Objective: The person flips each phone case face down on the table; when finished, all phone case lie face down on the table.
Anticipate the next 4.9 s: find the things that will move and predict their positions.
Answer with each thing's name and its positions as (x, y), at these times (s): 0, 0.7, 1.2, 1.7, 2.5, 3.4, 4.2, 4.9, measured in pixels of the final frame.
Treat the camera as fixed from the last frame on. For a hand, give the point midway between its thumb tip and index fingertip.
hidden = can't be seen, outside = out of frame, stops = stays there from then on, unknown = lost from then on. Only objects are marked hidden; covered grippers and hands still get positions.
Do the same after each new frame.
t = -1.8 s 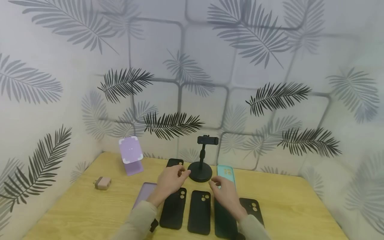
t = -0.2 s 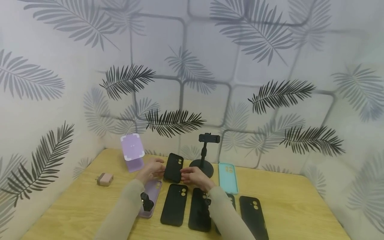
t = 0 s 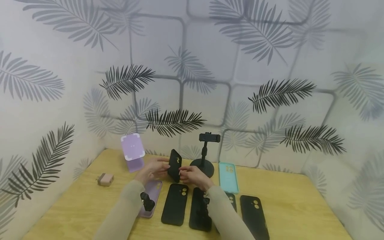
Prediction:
left hand: (173, 161) (179, 165) (175, 164) (173, 162) (168, 160) (153, 172) (146, 181) (155, 177)
right hand: (182, 167) (182, 162) (185, 166) (184, 169) (185, 166) (170, 183) (160, 190) (153, 182)

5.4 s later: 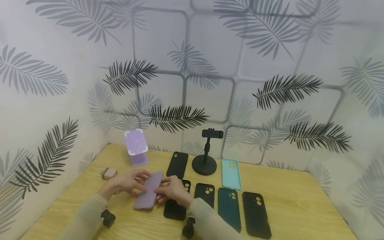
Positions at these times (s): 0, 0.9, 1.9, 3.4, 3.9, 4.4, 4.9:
purple phone case: (149, 191) (148, 199) stops
black phone case: (176, 205) (176, 205) (176, 205) (174, 194) stops
left hand: (153, 178) (152, 172) (174, 178) (175, 171) (177, 172) (179, 178) (178, 181)
right hand: (159, 181) (165, 182) (190, 184) (183, 186) (179, 181) (181, 178) (186, 180)

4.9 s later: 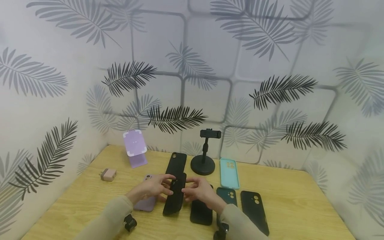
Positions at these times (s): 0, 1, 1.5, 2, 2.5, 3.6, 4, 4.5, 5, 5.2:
black phone case: (202, 207) (202, 207) (202, 207) (202, 207) (202, 207) (198, 200) (199, 199) (200, 199) stops
left hand: (177, 180) (175, 178) (185, 178) (192, 182) (196, 186) (196, 177) (200, 177) (201, 183) stops
right hand: (185, 180) (188, 185) (198, 183) (210, 187) (212, 189) (204, 187) (200, 183) (204, 183) (210, 189) (210, 189)

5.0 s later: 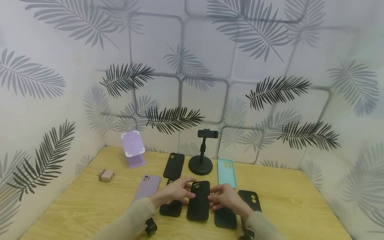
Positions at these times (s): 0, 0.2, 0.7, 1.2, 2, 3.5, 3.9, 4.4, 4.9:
left hand: (197, 182) (197, 182) (198, 180) (209, 184) (217, 186) (221, 190) (221, 189) (222, 180) (222, 170)
right hand: (208, 188) (208, 189) (215, 185) (231, 190) (231, 196) (231, 192) (230, 196) (232, 181) (232, 176)

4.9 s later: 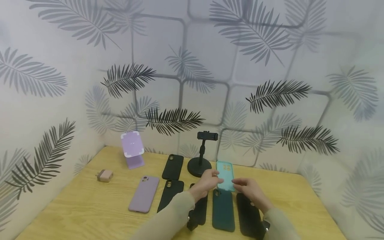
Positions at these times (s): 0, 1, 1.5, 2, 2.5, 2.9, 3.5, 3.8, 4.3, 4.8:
left hand: (221, 172) (217, 168) (225, 168) (223, 171) (221, 172) (219, 171) (226, 177) (232, 188) (240, 197) (237, 191)
right hand: (231, 179) (228, 174) (223, 171) (230, 169) (233, 177) (234, 177) (241, 181) (248, 192) (251, 203) (250, 202)

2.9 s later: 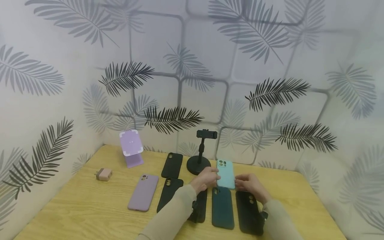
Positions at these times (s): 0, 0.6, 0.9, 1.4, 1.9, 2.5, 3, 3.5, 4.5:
left hand: (219, 170) (225, 175) (231, 186) (239, 195) (236, 189) (241, 189) (244, 195) (243, 195) (239, 195)
right hand: (233, 175) (240, 179) (246, 190) (250, 200) (249, 199) (244, 190) (248, 190) (253, 190) (253, 198)

